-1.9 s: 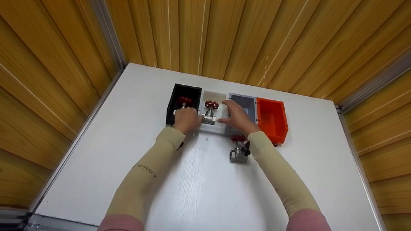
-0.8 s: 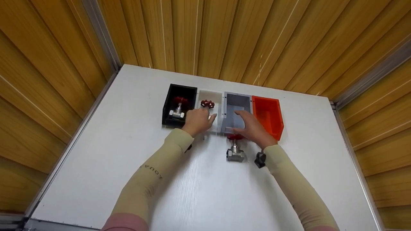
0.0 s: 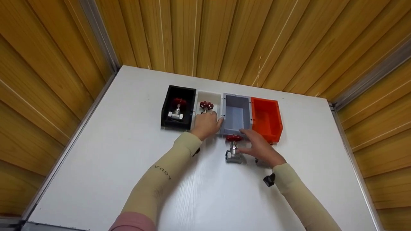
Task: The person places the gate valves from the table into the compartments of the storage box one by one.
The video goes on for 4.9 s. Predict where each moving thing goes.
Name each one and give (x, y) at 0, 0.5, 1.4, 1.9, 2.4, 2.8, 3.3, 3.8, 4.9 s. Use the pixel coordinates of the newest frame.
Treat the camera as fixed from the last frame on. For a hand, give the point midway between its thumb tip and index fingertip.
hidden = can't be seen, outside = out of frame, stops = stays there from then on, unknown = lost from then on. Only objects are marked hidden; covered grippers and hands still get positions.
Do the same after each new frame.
steel gate valve with red handwheel: (234, 149) (234, 149) (234, 149) (234, 149) (234, 150) (234, 149) (235, 149) (236, 148) (238, 141)
right hand: (241, 142) (239, 147) (239, 151) (239, 151) (239, 151) (239, 151) (240, 152) (242, 151) (243, 143)

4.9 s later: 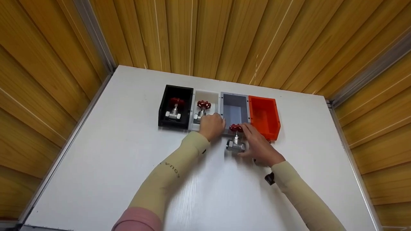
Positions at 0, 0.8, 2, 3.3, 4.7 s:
steel gate valve with red handwheel: (236, 140) (236, 130) (236, 120) (235, 115) (231, 116)
right hand: (241, 142) (242, 133) (242, 123) (240, 118) (236, 117)

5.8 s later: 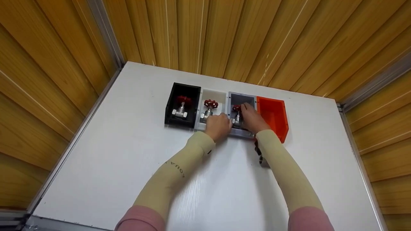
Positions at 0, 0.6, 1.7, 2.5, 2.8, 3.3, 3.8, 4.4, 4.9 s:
left hand: (230, 123) (231, 123) (230, 123) (234, 121) (238, 122) (245, 125) (248, 126) (252, 129) (254, 130)
right hand: (245, 117) (244, 116) (247, 119) (254, 124) (258, 126) (265, 132) (270, 141) (273, 152) (275, 157)

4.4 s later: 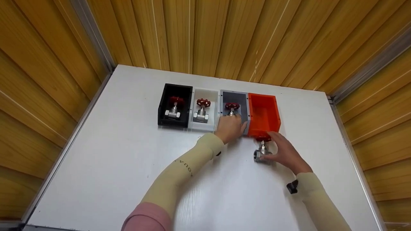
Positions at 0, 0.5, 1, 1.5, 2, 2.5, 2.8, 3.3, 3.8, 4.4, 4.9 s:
steel gate valve with red handwheel: (263, 150) (263, 150) (263, 150) (263, 150) (263, 149) (263, 150) (263, 150) (264, 149) (266, 146) (267, 141) (267, 136)
left hand: (245, 125) (247, 127) (252, 128) stops
right hand: (266, 147) (269, 151) (270, 151) (272, 151) (271, 152) (272, 152) (271, 152) (272, 151) (273, 149) (275, 144) (275, 139)

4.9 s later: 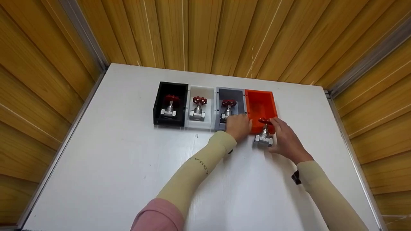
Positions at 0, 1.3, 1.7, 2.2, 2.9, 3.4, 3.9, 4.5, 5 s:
steel gate valve with red handwheel: (265, 133) (265, 122) (264, 118) (264, 116) (263, 114) (260, 113) (259, 113) stops
right hand: (273, 136) (271, 125) (270, 121) (269, 119) (270, 116) (266, 115) stops

